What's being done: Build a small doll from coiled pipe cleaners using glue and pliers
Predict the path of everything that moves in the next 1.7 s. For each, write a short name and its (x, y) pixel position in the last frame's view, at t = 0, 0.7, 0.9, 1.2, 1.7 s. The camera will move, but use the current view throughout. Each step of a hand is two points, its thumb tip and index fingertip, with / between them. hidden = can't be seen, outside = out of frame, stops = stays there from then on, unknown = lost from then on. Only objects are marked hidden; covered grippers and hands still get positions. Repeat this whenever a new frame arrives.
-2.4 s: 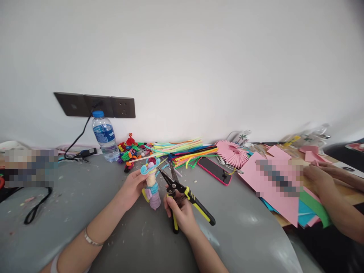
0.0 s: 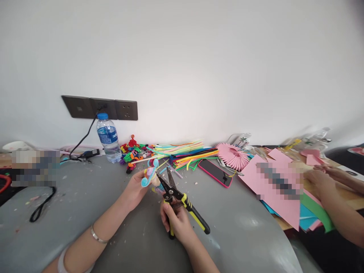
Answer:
black and yellow pliers: (176, 199) (171, 205) (169, 205) (169, 207) (168, 209)
right hand: (164, 202)/(162, 215) (158, 208)/(153, 200) (156, 208)/(152, 201) (156, 208)/(152, 202) (155, 209)/(150, 220)

